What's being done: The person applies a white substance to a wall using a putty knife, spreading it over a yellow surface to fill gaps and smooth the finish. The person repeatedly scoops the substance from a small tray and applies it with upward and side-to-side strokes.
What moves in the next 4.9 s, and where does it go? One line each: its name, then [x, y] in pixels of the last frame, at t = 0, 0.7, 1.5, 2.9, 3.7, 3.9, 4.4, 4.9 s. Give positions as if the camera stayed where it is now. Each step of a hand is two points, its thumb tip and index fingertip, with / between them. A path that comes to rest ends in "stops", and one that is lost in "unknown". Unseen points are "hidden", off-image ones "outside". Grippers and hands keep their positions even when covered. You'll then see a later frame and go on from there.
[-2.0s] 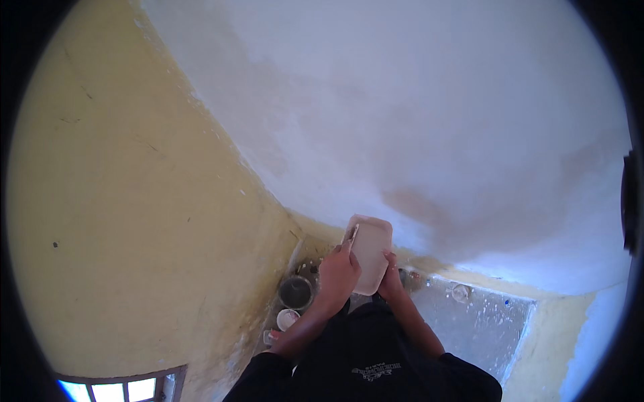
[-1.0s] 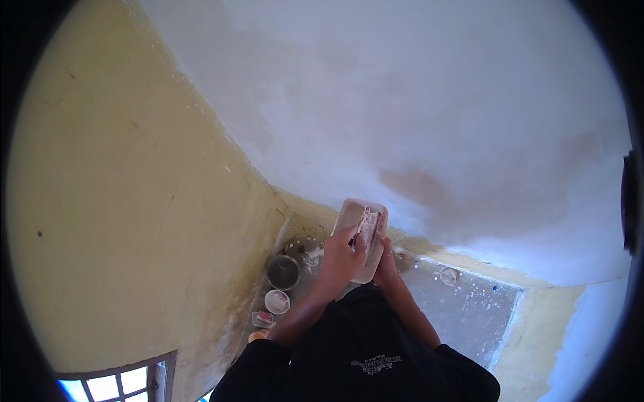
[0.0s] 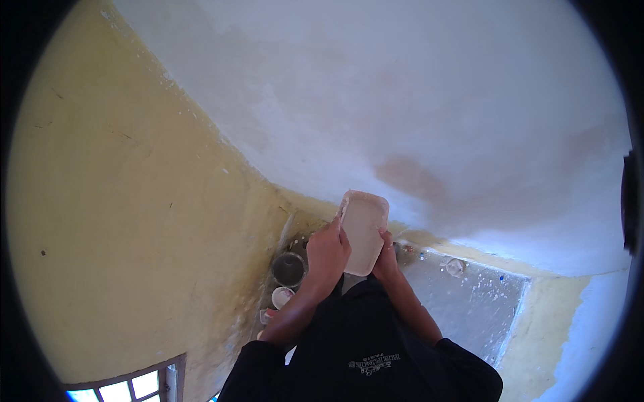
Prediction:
red putty knife: [342, 213] [358, 226] [338, 224] [341, 211] [362, 215] [363, 215] [353, 214] [360, 215]
left hand: [342, 227]/[341, 220] [354, 233]/[351, 224] [335, 239]/[334, 232] [340, 232]/[337, 217] [350, 228]/[354, 212] [351, 230]/[354, 215] [338, 233]/[344, 213] [340, 231]/[351, 214]
right hand: [379, 230]/[367, 223] [377, 227]/[363, 220] [379, 227]/[365, 220] [377, 230]/[361, 224] [375, 230]/[362, 225] [375, 230]/[361, 223] [376, 229]/[356, 227] [371, 227]/[354, 225]

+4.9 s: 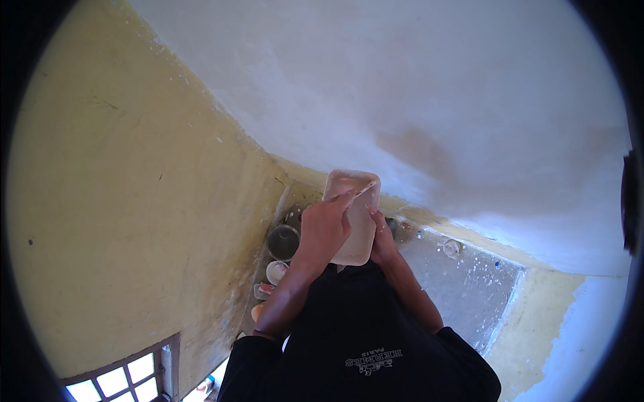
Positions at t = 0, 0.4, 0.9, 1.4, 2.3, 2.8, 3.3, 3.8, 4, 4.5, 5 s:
pink plastic putty tray: [354, 217] [354, 216] [351, 216] [353, 213] [346, 214] [346, 208] [344, 211] [339, 214] [340, 212] stops
red putty knife: [363, 194] [363, 198] [344, 195] [338, 190] [338, 185] [337, 184] [327, 182] [348, 191] [348, 200] [331, 197] [342, 193]
left hand: [341, 211]/[354, 193] [343, 214]/[353, 195] [332, 208]/[333, 194] [331, 206]/[330, 198] [329, 202]/[329, 188] [329, 203]/[329, 189] [324, 206]/[323, 189] [334, 207]/[340, 190] [331, 216]/[339, 200] [323, 212]/[322, 202] [335, 205]/[336, 194]
right hand: [374, 207]/[355, 203] [374, 207]/[355, 201] [372, 207]/[356, 200] [374, 204]/[353, 199] [365, 205]/[350, 198] [365, 203]/[351, 197] [368, 201]/[350, 198] [357, 207]/[345, 200] [360, 204]/[343, 199] stops

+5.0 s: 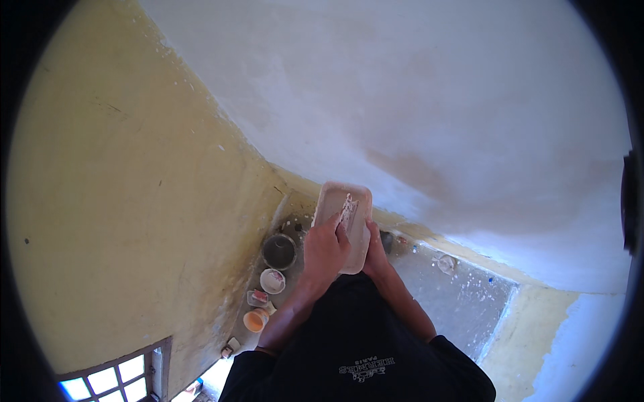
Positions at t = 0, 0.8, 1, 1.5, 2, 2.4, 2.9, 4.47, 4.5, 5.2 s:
red putty knife: [348, 213] [325, 207] [326, 207] [349, 220] [353, 220] [338, 213] [335, 203] [337, 218] [336, 218] [340, 222]
left hand: [341, 225]/[342, 213] [320, 226]/[319, 215] [324, 226]/[322, 214] [342, 235]/[342, 223] [346, 232]/[346, 222] [335, 231]/[332, 224] [331, 226]/[328, 214] [330, 236]/[328, 229] [328, 235]/[326, 229] [333, 236]/[333, 218]

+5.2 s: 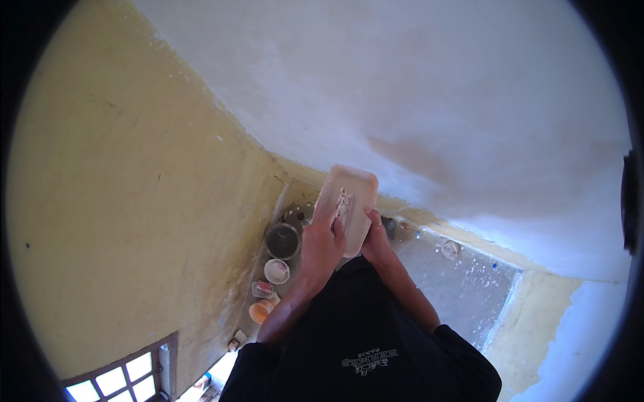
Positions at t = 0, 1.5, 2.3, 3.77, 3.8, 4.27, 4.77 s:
pink plastic putty tray: [348, 211] [347, 215] [355, 212] [367, 205] [367, 204] [371, 208] [370, 200]
right hand: [366, 208]/[353, 201] [371, 212]/[350, 206] [376, 208]/[355, 202] [395, 202]/[373, 190] [395, 202]/[373, 191] [396, 200]/[376, 193] [392, 194]/[371, 192]

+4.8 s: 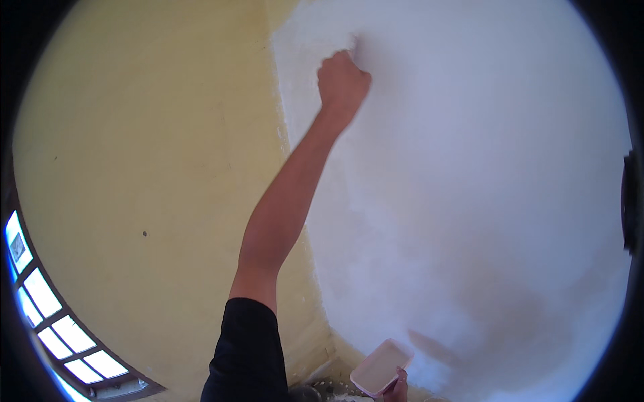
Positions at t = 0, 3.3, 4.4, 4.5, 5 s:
pink plastic putty tray: [380, 368] [354, 377] [358, 383] [354, 384] [352, 386]
red putty knife: [354, 50] [290, 100] [319, 171] [282, 146] [334, 112]
left hand: [354, 67]/[345, 68] [292, 113]/[288, 114] [308, 187]/[312, 183] [286, 160]/[287, 159] [335, 138]/[334, 121]
right hand: [398, 366]/[383, 364] [370, 380]/[355, 372] [365, 370]/[354, 363] [365, 372]/[354, 364] [360, 375]/[350, 368]

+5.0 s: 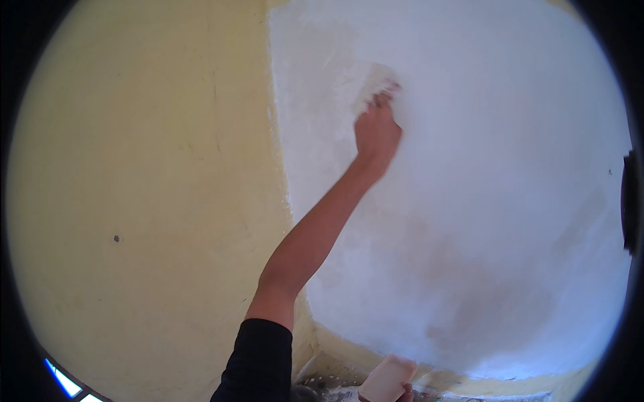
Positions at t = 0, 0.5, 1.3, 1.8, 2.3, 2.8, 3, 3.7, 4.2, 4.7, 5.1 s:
pink plastic putty tray: [387, 381] [379, 381] [373, 368] [400, 355] [428, 359] [454, 353] [445, 354] [444, 347] [445, 343] [407, 353] [378, 354]
red putty knife: [376, 90] [344, 103] [352, 84] [401, 218] [433, 214] [437, 149] [468, 173] [437, 229] [449, 182] [398, 332] [374, 340]
left hand: [376, 119]/[375, 101] [334, 97]/[328, 98] [332, 94]/[338, 84] [389, 230]/[403, 221] [423, 234]/[434, 218] [432, 164]/[428, 157] [463, 198]/[466, 182] [430, 247]/[431, 233] [445, 205]/[445, 188] [393, 330]/[391, 330] [371, 348]/[369, 347]
right hand: [394, 368]/[378, 363] [392, 372]/[377, 366] [389, 367]/[378, 361] [420, 355]/[409, 351] [443, 356]/[432, 352] [466, 350]/[455, 346] [461, 350]/[450, 346] [459, 347]/[448, 343] [460, 340]/[449, 337] [422, 355]/[413, 351] [390, 354]/[384, 351]

